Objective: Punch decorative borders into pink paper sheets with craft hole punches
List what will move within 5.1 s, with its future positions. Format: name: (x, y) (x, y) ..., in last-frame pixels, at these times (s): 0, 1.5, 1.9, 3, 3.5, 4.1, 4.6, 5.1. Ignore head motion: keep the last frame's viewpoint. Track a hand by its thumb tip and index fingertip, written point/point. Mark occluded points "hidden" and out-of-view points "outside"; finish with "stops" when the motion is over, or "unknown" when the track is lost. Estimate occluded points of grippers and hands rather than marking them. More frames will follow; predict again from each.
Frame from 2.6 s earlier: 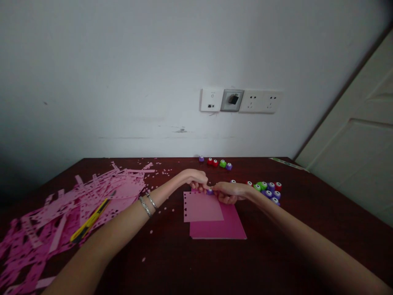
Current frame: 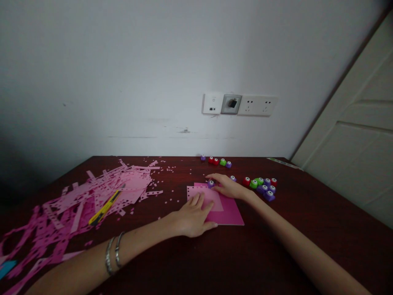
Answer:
purple craft punch: (211, 184) hidden (240, 176) stops
purple craft punch: (203, 159) (203, 159) (203, 158) (204, 158) (204, 158) (211, 160) (213, 173) (214, 180)
left hand: (219, 225)/(213, 201) (206, 178)/(202, 169) (201, 160)/(200, 160) (205, 156)/(205, 154) (204, 161)/(203, 160) (208, 164)/(209, 163) (209, 174)/(210, 173) (221, 219)/(219, 203)
right hand: (214, 187)/(205, 177) (221, 172)/(218, 167) (210, 167)/(207, 167) (208, 167)/(206, 168) (209, 167)/(206, 168) (213, 165)/(210, 162) (215, 177)/(214, 176) (217, 183)/(217, 181)

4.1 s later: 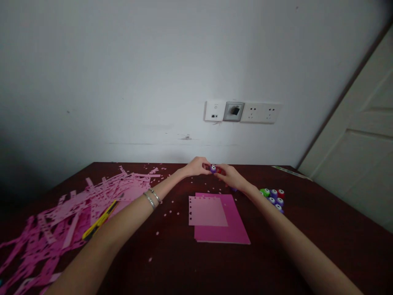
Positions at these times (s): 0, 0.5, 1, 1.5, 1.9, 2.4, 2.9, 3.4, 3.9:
light pink paper sheet: (208, 211) (208, 211) (208, 211) (209, 214) (210, 217) (210, 218) (211, 219) (207, 216) (206, 215)
purple craft punch: (213, 169) (216, 184) (217, 191) (215, 193) stops
left hand: (210, 173)/(211, 172) (212, 185)/(212, 183) (224, 236)/(223, 217) (225, 246)/(224, 220) (224, 239)/(223, 217) (196, 208)/(192, 200) (195, 205)/(190, 205) (193, 200)/(190, 201) (193, 200)/(189, 201)
right hand: (216, 175)/(212, 170) (218, 188)/(217, 187) (219, 194)/(220, 191) (218, 197)/(217, 195) (218, 199)/(216, 192) (224, 203)/(224, 202) (221, 206)/(222, 203) (222, 202)/(222, 204) (222, 200)/(221, 205)

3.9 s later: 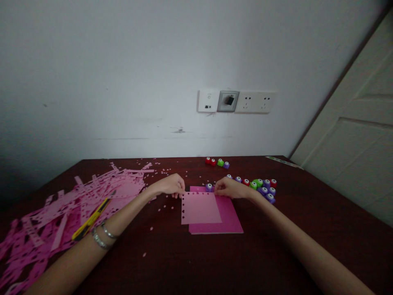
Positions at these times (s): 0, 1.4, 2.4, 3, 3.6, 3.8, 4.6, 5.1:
left hand: (186, 195)/(183, 195) (214, 224)/(206, 197) unknown
right hand: (216, 193)/(215, 197) (219, 188)/(216, 188) (217, 189)/(208, 184) (218, 188)/(210, 183) (215, 184)/(216, 184) (214, 180)/(219, 185) (211, 186)/(220, 189) (212, 187)/(216, 192)

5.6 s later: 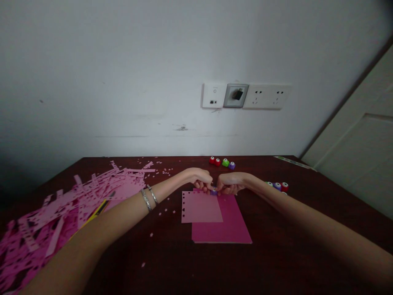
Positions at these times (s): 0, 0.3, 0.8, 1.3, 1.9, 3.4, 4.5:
light pink paper sheet: (201, 207) (201, 207) (201, 207) (202, 206) (204, 212) (210, 218) (210, 218)
purple craft punch: (214, 193) (214, 192) (213, 191) (213, 191) (224, 186) (237, 183) (237, 183)
left hand: (211, 192)/(209, 193) (210, 190)/(209, 192) (214, 184)/(204, 188) (211, 236)/(210, 212) (212, 253)/(213, 219) (209, 162)/(209, 158) (208, 161)/(209, 158)
right hand: (217, 191)/(221, 195) (216, 192)/(221, 192) (216, 186)/(224, 190) (216, 195)/(210, 187) (225, 188)/(223, 179) (215, 161)/(216, 157) (211, 160)/(211, 158)

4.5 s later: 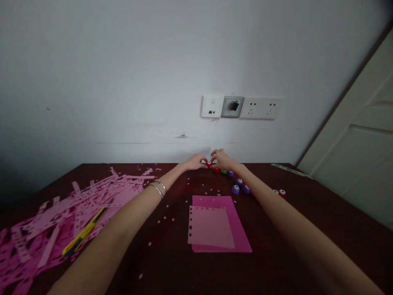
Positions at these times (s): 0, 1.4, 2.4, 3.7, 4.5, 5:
light pink paper sheet: (210, 226) (210, 226) (215, 198) (225, 230) (225, 227) (225, 223)
red craft punch: (209, 164) (213, 200) stops
left hand: (208, 168)/(209, 165) (203, 200)/(201, 201) (201, 199)/(197, 199) (208, 208)/(206, 209) (207, 205)/(204, 207) (207, 201)/(205, 204)
right hand: (211, 167)/(211, 165) (225, 194)/(222, 192) (234, 193)/(231, 196) (226, 206)/(226, 208) (225, 203)/(225, 206) (224, 199)/(224, 203)

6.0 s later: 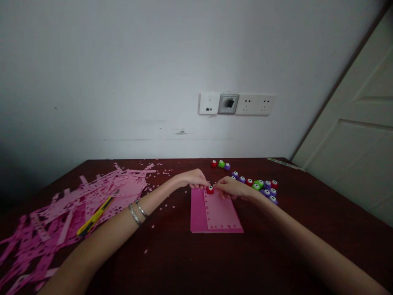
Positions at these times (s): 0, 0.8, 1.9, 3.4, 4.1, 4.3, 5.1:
left hand: (212, 186)/(204, 189) (211, 192)/(206, 192) (209, 191)/(204, 189) (211, 189)/(208, 192) (210, 190)/(206, 194) (210, 189)/(206, 194) (217, 227)/(214, 207)
right hand: (213, 187)/(219, 195) (213, 189)/(224, 190) (214, 190)/(224, 193) (212, 189)/(222, 193) (212, 190)/(221, 193) (211, 189)/(223, 193) (213, 192)/(208, 185)

